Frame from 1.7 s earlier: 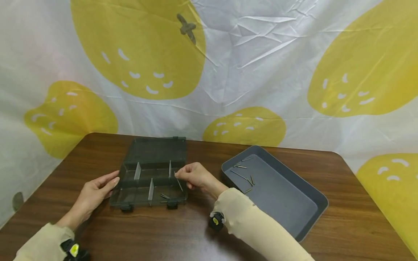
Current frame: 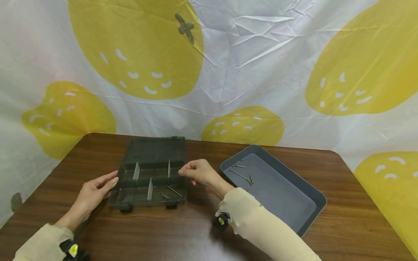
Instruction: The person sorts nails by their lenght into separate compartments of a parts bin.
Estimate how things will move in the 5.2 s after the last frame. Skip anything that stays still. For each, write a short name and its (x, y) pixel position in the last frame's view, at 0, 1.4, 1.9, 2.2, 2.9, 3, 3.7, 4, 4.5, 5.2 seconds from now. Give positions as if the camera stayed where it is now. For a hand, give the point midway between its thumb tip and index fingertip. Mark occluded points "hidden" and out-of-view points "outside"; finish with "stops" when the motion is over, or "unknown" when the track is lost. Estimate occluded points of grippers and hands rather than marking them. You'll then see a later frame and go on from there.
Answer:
long steel nail: (237, 174) (237, 174) (237, 174) (237, 174) (237, 174) (237, 174) (235, 174) (235, 174) (236, 170) (240, 162)
right hand: (185, 171) (243, 167) (243, 172) (243, 172) (242, 174) (242, 174) (242, 175) (241, 175) (242, 172) (244, 167)

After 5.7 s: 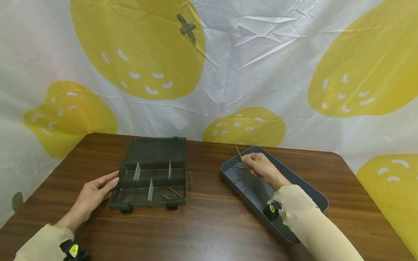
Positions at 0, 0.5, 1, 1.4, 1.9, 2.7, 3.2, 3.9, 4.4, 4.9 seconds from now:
long steel nail: (239, 152) (223, 147) (196, 152) (177, 168) (173, 179) (170, 186) (165, 189) (164, 193) stops
right hand: (242, 158) (226, 152) (203, 159) (187, 173) (183, 183) (183, 188) (183, 187) (203, 160) (234, 151) (249, 153)

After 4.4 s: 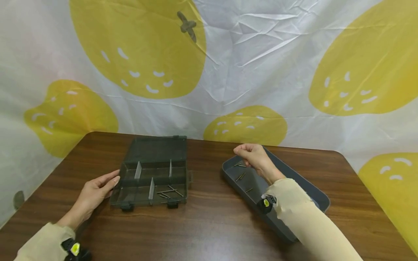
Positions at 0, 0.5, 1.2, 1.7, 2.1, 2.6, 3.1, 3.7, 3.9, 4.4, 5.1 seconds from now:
right hand: (235, 150) (250, 152) (252, 154) (252, 154) (252, 154) (251, 156) (251, 158) stops

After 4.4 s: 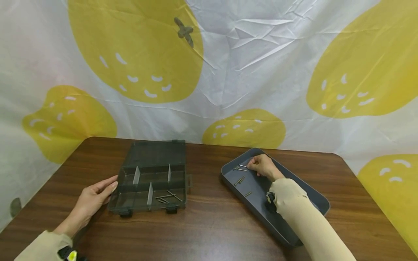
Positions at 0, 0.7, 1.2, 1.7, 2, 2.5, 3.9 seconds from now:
medium steel nail: (243, 165) (245, 164) (246, 159) (231, 152) (218, 152) (193, 160) (170, 192)
right hand: (248, 165) (250, 164) (251, 158) (236, 153) (224, 154) (202, 162) (181, 190)

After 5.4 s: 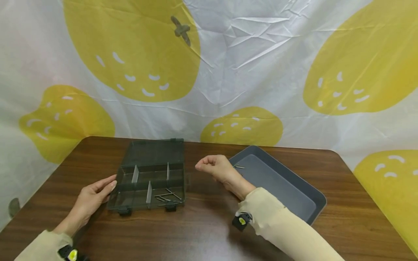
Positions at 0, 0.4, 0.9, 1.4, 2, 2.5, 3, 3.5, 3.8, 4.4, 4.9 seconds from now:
short brass nail: (246, 192) (246, 192) (246, 192) (246, 192) (245, 192) (243, 191) (242, 187) (245, 176) (246, 168) (228, 148) (198, 149)
right hand: (200, 166) (231, 158) (246, 174) (248, 185) (248, 186) (248, 187) (248, 184) (250, 175) (252, 167) (234, 151) (206, 152)

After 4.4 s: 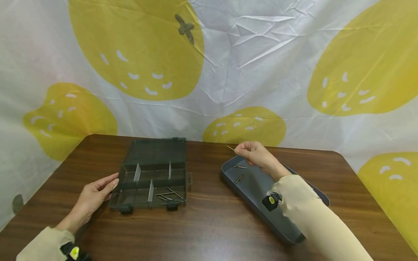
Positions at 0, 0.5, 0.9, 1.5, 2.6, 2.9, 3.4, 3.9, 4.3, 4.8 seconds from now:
short brass nail: (231, 148) (200, 148) (179, 156) (163, 165) (154, 173) (153, 175) (155, 179) hidden hidden hidden
right hand: (237, 151) (208, 151) (189, 158) (173, 166) (164, 172) (165, 173) (165, 174) (167, 172) (190, 160) (231, 153)

